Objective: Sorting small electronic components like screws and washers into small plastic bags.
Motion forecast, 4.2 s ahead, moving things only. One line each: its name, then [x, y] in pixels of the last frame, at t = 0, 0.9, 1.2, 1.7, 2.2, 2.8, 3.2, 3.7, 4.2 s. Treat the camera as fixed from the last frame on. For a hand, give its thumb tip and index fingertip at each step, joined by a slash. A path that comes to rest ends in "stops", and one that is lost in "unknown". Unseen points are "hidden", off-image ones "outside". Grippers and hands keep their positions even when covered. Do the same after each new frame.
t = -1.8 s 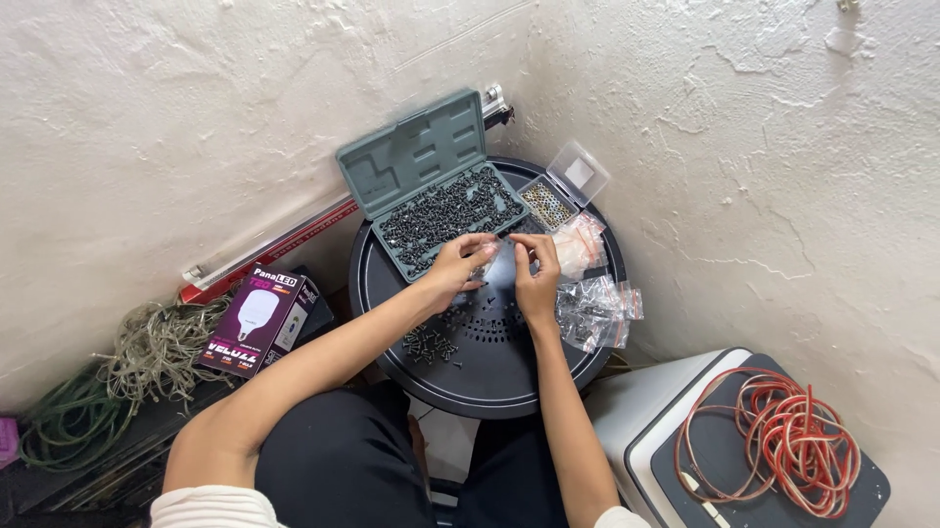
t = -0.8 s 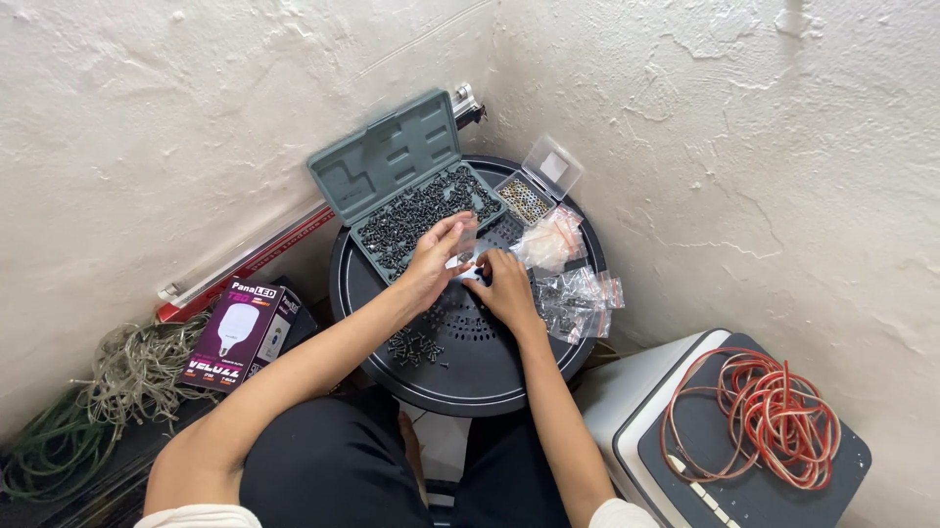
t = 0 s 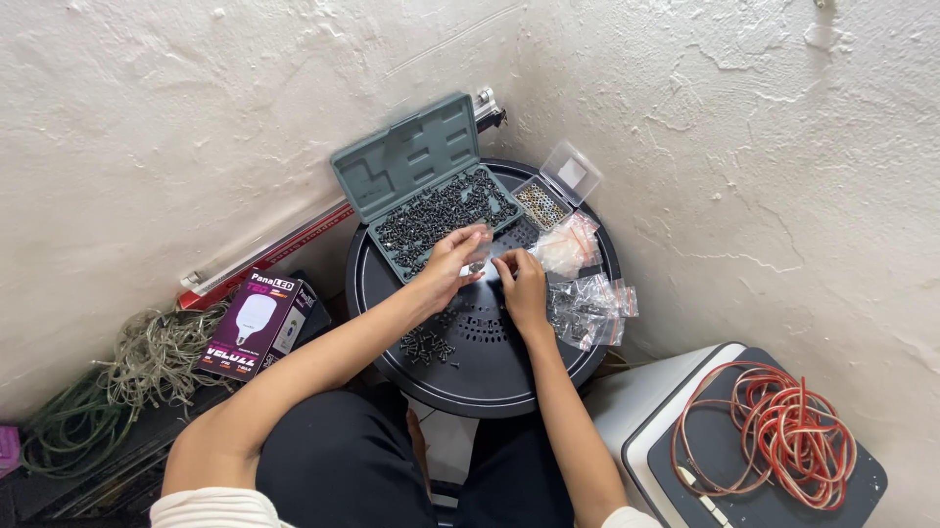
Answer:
small clear zip bag: [479, 251] [490, 266] [484, 267] [477, 247] stops
left hand: [478, 231]/[484, 226] [500, 255]/[500, 251] [494, 248]/[497, 243] [479, 226]/[482, 219] stops
right hand: [492, 260]/[501, 265] [507, 250]/[507, 245] [516, 250]/[511, 245] [477, 278]/[478, 277] [505, 266]/[501, 265] [481, 330]/[487, 307] [485, 332]/[484, 327] [490, 325]/[486, 326] [491, 321]/[486, 326]

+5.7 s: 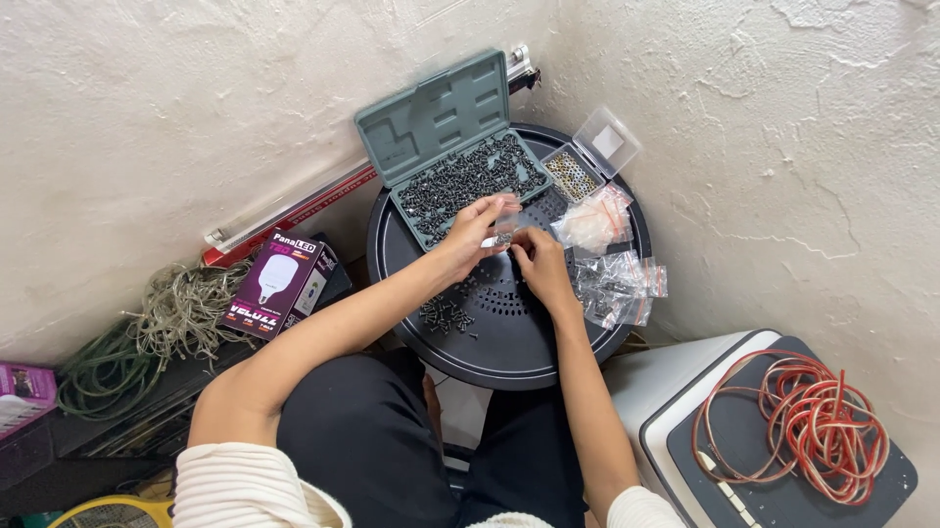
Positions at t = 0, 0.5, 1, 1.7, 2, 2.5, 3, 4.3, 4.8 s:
small clear zip bag: [504, 223] [503, 226] [510, 244] [514, 245] [519, 252] [501, 237] [501, 238] [521, 218] [514, 213]
left hand: [501, 196]/[512, 197] [502, 201]/[511, 202] [516, 226]/[520, 225] [519, 224]/[527, 228] [535, 239]/[534, 236] [516, 215]/[511, 214] [514, 218]/[510, 220] [518, 250]/[514, 238] [514, 243]/[508, 230]
right hand: [514, 249]/[513, 244] [522, 245]/[516, 244] [538, 220]/[547, 219] [525, 230]/[520, 233] [531, 229]/[527, 231] [498, 255]/[506, 243] [506, 244]/[508, 242] [532, 223]/[538, 208] [528, 223]/[524, 221]

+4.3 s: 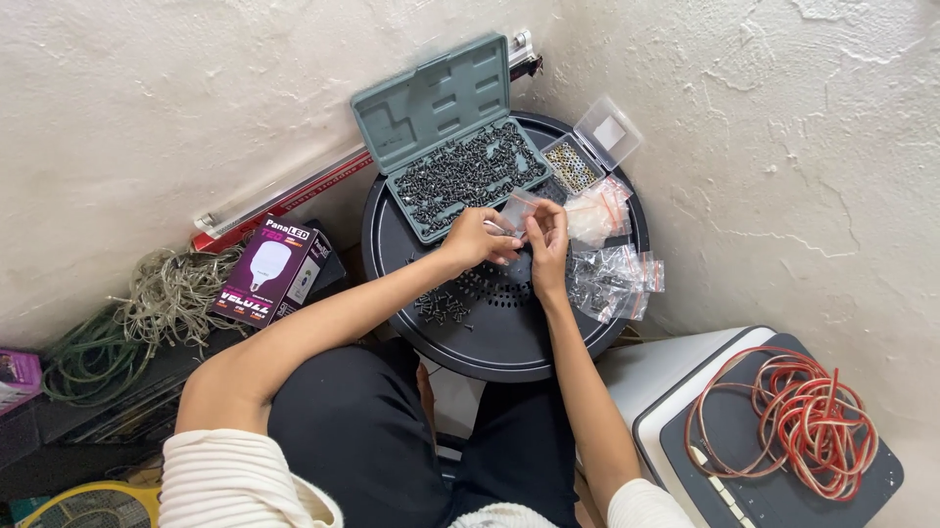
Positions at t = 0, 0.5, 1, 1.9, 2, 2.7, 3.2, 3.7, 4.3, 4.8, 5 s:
left hand: [515, 244]/[511, 232] [511, 237]/[505, 223] [510, 223]/[509, 221] [511, 223]/[506, 216] [507, 215]/[507, 216] [509, 219]/[512, 212] [505, 218]/[513, 213] [505, 219]/[513, 214] [509, 231]/[512, 217] stops
right hand: [530, 216]/[536, 202] [526, 217]/[522, 215] [518, 220]/[519, 217] [513, 227]/[517, 223] [516, 225]/[519, 223] [529, 220]/[525, 218] [521, 224]/[522, 220] stops

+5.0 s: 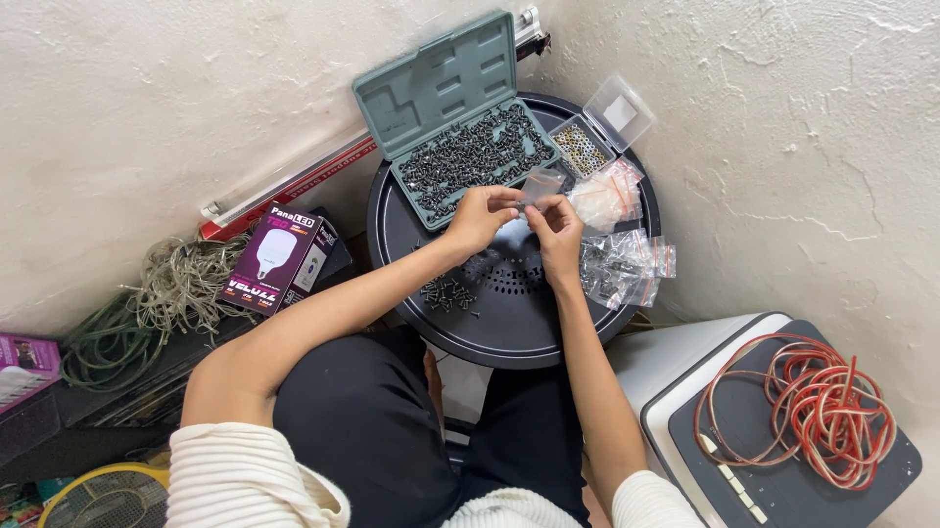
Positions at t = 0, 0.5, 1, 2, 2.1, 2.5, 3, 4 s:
small clear zip bag: [539, 189] [541, 191] [525, 202] [519, 216] [519, 216] [523, 214] [567, 219] [660, 252]
left hand: [517, 213]/[524, 195] [500, 199]/[522, 194] [521, 202]/[520, 200] [517, 203]/[520, 204] [518, 203]/[521, 205] [524, 204]/[523, 208] [545, 214]/[544, 213] [563, 239]/[563, 235]
right hand: [526, 207]/[534, 207] [528, 202]/[531, 205] [526, 205]/[521, 211] [534, 202]/[531, 209] [535, 201]/[531, 209] [529, 203]/[531, 211] [585, 201]/[584, 209] [659, 267]/[681, 254]

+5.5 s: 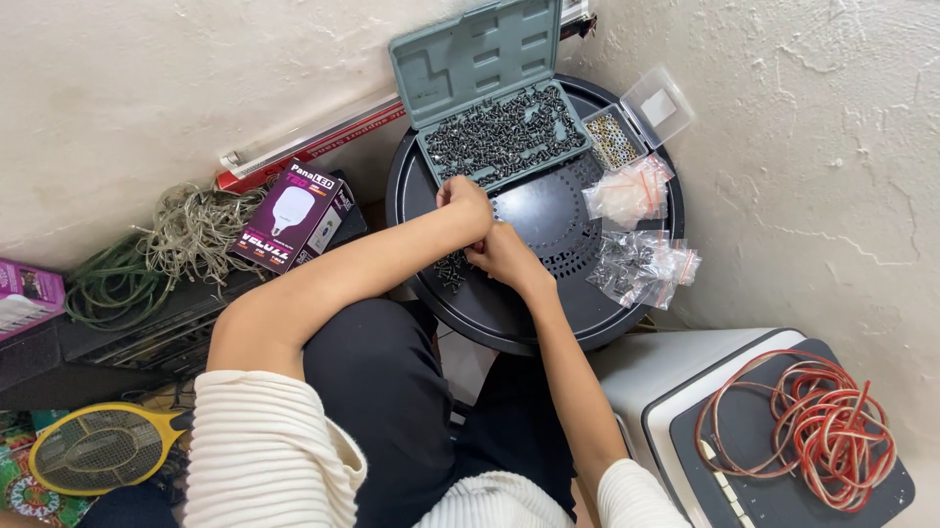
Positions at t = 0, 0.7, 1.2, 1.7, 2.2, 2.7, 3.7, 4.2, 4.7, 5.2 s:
pinch of small black screws: hidden hidden hidden hidden [523, 191] [554, 202] [510, 207] stops
left hand: [472, 238]/[461, 218] [503, 171]/[496, 184] [530, 104]/[522, 135] [522, 95]/[495, 151] [540, 156]/[534, 191] [532, 146]/[533, 184] [462, 188]/[464, 195] [461, 187]/[462, 195] [463, 191]/[463, 206] [468, 191]/[464, 212]
right hand: [467, 250]/[481, 253] [484, 221]/[483, 225] [504, 209]/[502, 209] [513, 206]/[511, 203] [524, 197]/[528, 189] [553, 205]/[555, 191] [449, 252]/[448, 218] [457, 241]/[452, 231] [456, 232]/[458, 233] [456, 232]/[462, 234]

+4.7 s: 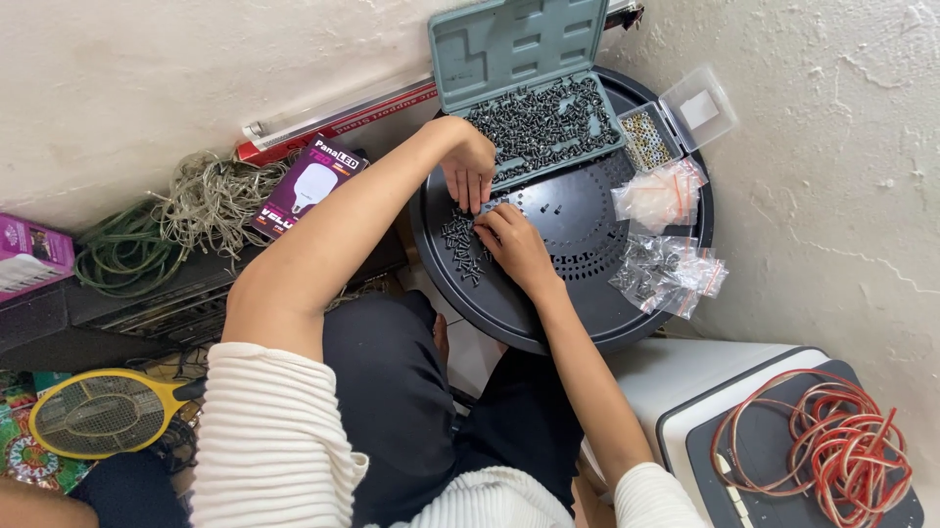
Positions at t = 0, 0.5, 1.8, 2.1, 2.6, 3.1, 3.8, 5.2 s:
left hand: [485, 186]/[483, 202] [490, 186]/[484, 208] [555, 191]/[560, 191] [539, 176]/[547, 180] [525, 164]/[515, 178] [484, 185]/[463, 191] [483, 214]/[460, 216] [470, 215]/[455, 221]
right hand: [477, 226]/[480, 227] [477, 226]/[483, 229] [560, 195]/[563, 192] [558, 196]/[561, 192] [547, 206]/[530, 196] [471, 262]/[477, 224] [467, 242]/[471, 237] [465, 231]/[470, 229]

